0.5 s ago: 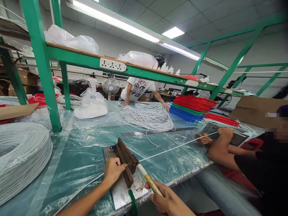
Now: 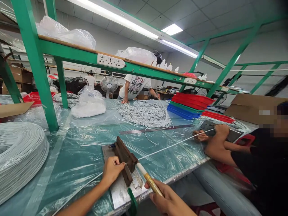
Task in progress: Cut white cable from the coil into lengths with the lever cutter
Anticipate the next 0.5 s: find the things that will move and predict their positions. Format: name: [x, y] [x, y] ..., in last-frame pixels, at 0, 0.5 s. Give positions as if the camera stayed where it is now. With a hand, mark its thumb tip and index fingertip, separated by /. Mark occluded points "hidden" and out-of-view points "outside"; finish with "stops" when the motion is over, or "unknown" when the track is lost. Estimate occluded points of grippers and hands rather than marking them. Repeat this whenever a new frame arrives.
cutter lever with wooden handle: [143, 170] [142, 164]
left hand: [125, 162]/[117, 168] [124, 155]/[116, 163]
right hand: [150, 191]/[146, 186] [153, 184]/[145, 166]

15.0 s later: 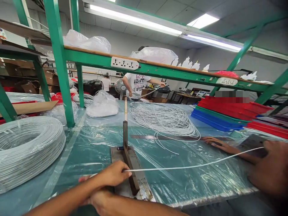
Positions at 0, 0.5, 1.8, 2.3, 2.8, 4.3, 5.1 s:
cutter lever with wooden handle: [126, 116] [126, 116] hidden [151, 180] [151, 170] [126, 116] [126, 116]
white cable from the coil: [127, 171] [131, 167] [129, 164] [130, 165] [125, 150] [121, 129] [138, 145]
left hand: [132, 175]/[132, 178] [132, 164]/[129, 176] [130, 163]/[122, 169] [131, 163]/[122, 169] [127, 147]/[123, 156] [119, 110]/[124, 121] [144, 123]/[148, 138]
right hand: [75, 181]/[72, 196] [129, 103]/[126, 106] unknown

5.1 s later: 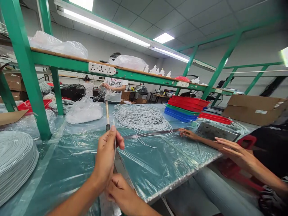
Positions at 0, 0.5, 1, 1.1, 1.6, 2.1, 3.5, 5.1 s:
white cable from the coil: [114, 147] [114, 159] [112, 182] [112, 165] [138, 188] [141, 193] [74, 215] [83, 177]
left hand: [117, 125]/[122, 139] [115, 167]/[117, 165] [107, 180]/[101, 182] [112, 172]/[111, 168] outside/[154, 186] outside/[157, 187] [95, 208]/outside unknown
right hand: [105, 184]/[106, 196] [198, 139]/[199, 145] [234, 146]/[224, 142] [213, 150]/[203, 143] [167, 149]/[156, 140] [170, 148]/[163, 141] [108, 155]/[95, 160] [85, 168]/[70, 177]

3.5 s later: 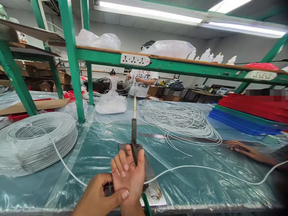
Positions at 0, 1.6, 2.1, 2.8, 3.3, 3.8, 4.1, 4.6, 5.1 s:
cutter lever with wooden handle: [135, 114] [135, 114] [135, 114] [135, 114] [138, 114] [163, 161] [161, 176] [162, 179] [162, 168]
white cable from the coil: [108, 187] [113, 160] [126, 162] [138, 164] [136, 162] [136, 162] [136, 163] [137, 163] [133, 151]
right hand: [140, 148]/[128, 149] [116, 153]/[103, 157] [110, 160]/[97, 164] [140, 100]/[137, 104] [144, 92]/[138, 100] [181, 175]/[169, 160] [169, 199]/[180, 215] [164, 203]/[170, 212] [180, 192]/[164, 174]

